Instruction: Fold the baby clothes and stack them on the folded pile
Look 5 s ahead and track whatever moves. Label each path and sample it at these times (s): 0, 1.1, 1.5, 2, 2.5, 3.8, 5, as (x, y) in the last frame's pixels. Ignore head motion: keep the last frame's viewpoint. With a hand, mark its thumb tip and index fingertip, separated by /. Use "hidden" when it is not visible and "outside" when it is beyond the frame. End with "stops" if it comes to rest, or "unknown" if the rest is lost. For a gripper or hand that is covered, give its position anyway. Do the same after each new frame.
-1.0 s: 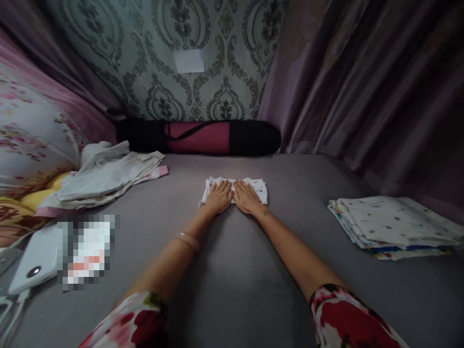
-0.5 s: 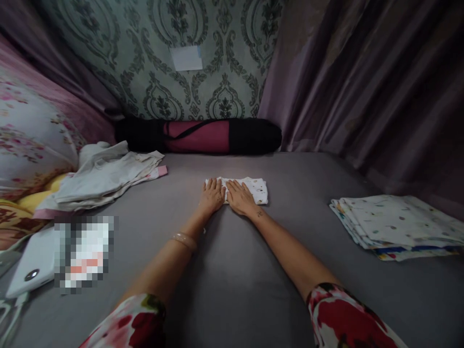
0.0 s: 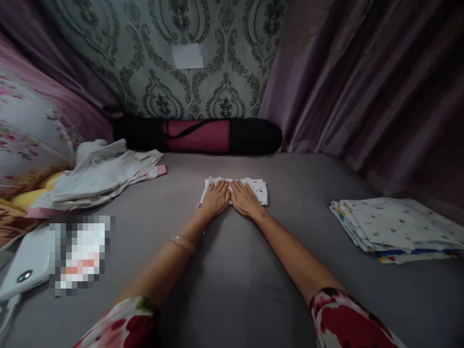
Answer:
left hand: (230, 191)/(229, 182) (218, 187)/(212, 179) (208, 189)/(207, 181) (198, 188)/(198, 180) (198, 188)/(197, 181) (228, 190)/(226, 182) (229, 186)/(227, 179)
right hand: (232, 192)/(231, 182) (252, 189)/(255, 180) (252, 188)/(253, 178) (233, 190)/(234, 181) (220, 188)/(222, 178) (233, 189)/(233, 179) (244, 187)/(245, 179)

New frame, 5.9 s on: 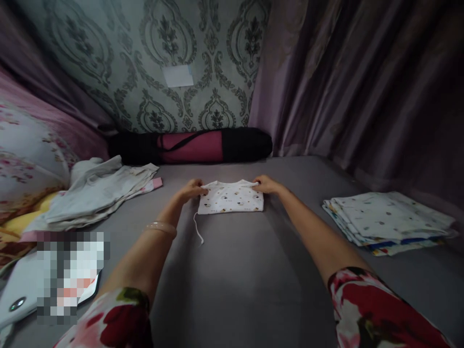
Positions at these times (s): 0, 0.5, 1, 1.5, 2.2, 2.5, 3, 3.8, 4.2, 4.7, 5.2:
white patterned baby garment: (231, 197) (231, 193) (232, 222) stops
left hand: (208, 192)/(206, 188) (202, 193)/(202, 190) (196, 231)/(210, 224) (229, 219)/(225, 207) (223, 215)/(222, 204) (221, 214)/(218, 204) (215, 213)/(209, 203) (209, 222)/(208, 209) (219, 219)/(216, 208) (229, 222)/(226, 208) (232, 218)/(231, 207)
right hand: (254, 188)/(251, 187) (267, 190)/(260, 188) (268, 225)/(256, 224) (232, 220)/(230, 206) (230, 216)/(229, 203) (234, 216)/(234, 203) (244, 212)/(246, 201) (256, 218)/(256, 204) (246, 217)/(246, 205) (239, 220)/(238, 206) (234, 217)/(233, 205)

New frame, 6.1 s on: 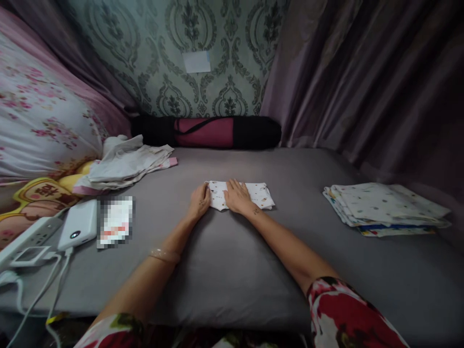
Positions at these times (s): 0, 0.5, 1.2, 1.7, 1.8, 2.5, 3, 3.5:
right hand: (224, 191)/(226, 182) (210, 190)/(212, 181) (225, 191)/(228, 182) (237, 191)/(240, 182) (239, 192)/(242, 182) (244, 190)/(247, 182) (227, 190)/(229, 181) (214, 190)/(217, 181)

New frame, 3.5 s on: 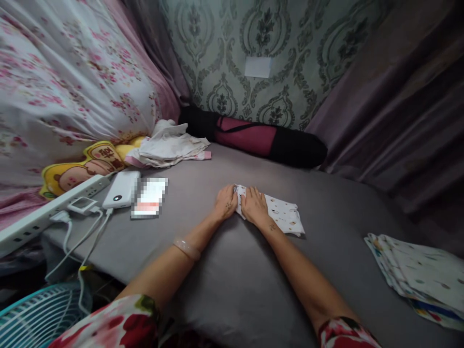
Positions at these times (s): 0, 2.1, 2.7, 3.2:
white patterned baby garment: (268, 210) (288, 212) outside outside
right hand: (242, 196)/(246, 188) (311, 221)/(311, 216) outside outside

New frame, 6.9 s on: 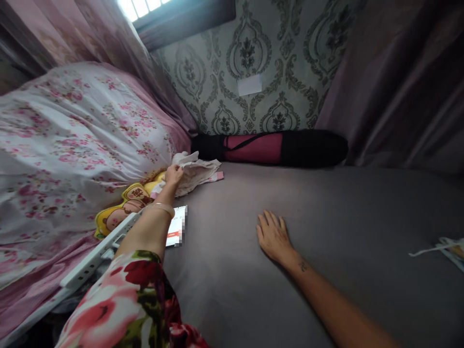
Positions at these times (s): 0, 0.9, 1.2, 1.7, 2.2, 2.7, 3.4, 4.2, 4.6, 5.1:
pale pink long-sleeved baby shirt: hidden (244, 192) (262, 194) (315, 208) (286, 241) (282, 242) (280, 239) (287, 229) (291, 182) (302, 169)
right hand: (259, 227)/(259, 216) (281, 210)/(276, 200) (308, 196)/(303, 195) (366, 187)/(374, 182) (331, 234)/(326, 235) (302, 223)/(296, 218) (309, 212)/(310, 220) (334, 204)/(338, 211) (398, 124)/(389, 128) (381, 115)/(378, 126)

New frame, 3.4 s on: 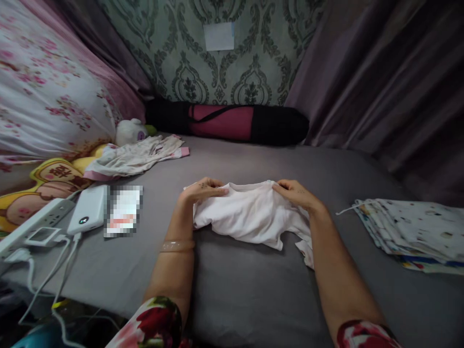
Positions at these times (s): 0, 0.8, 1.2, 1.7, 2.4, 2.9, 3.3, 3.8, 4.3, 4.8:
pale pink long-sleeved baby shirt: (245, 212) (250, 198) (256, 151) (269, 141) (278, 145) (294, 187) (262, 231) (248, 222) (247, 211) (244, 205)
left hand: (229, 192)/(228, 194) (219, 158)/(214, 162) (207, 79)/(200, 90) unknown
right hand: (272, 186)/(272, 192) (294, 176)/(296, 182) (365, 89)/(354, 95) (348, 83)/(342, 98) (371, 77)/(351, 95) unknown

